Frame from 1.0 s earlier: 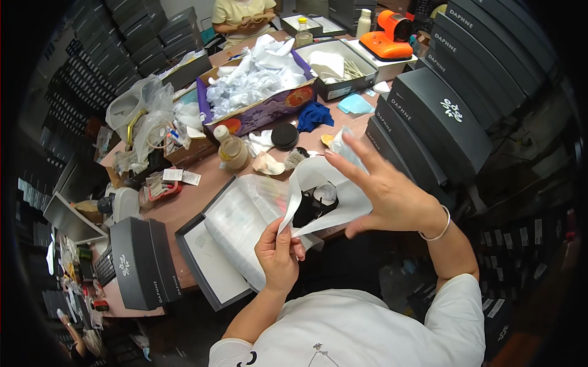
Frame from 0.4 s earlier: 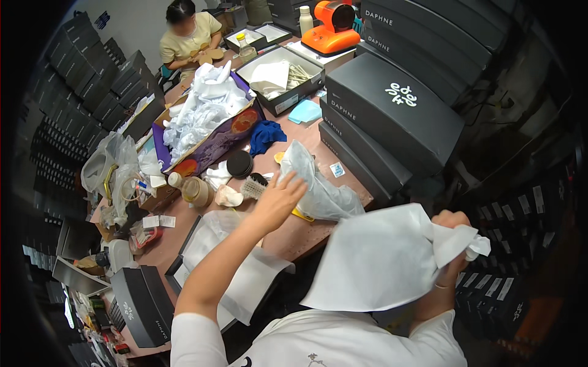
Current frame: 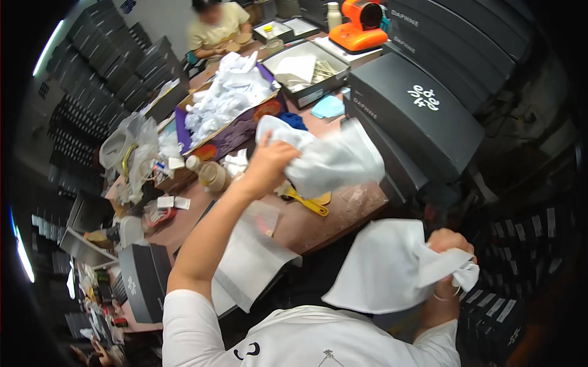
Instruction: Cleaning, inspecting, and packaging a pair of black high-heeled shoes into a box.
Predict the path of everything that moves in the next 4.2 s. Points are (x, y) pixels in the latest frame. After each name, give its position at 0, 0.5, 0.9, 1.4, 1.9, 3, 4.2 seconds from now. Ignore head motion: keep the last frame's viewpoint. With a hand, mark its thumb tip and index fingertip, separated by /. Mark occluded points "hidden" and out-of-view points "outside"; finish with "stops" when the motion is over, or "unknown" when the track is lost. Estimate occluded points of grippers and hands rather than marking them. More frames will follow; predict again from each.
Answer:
black high-heeled shoe in white dust bag: (386, 267) (328, 178) (328, 178) (328, 178) (328, 178) (329, 179) (226, 251)
black high-heeled shoe in white dust bag: (326, 160) (205, 249) (173, 283) (210, 270) (212, 255) hidden hidden
white tissue paper sheet: (253, 255) (253, 255) (253, 255) (251, 237) (248, 252) (247, 229) (251, 223)
left hand: (286, 168)/(296, 160) (216, 259)/(218, 249) (243, 285)/(241, 276) (238, 298)/(243, 298) (241, 305)/(235, 295) (276, 243)/(275, 229) (217, 244)/(206, 239)
right hand: (435, 275)/(427, 253) (286, 266)/(284, 230) (255, 270)/(244, 234) (265, 273)/(249, 253) (256, 278)/(247, 259) (334, 186)/(326, 181) (244, 267)/(230, 246)

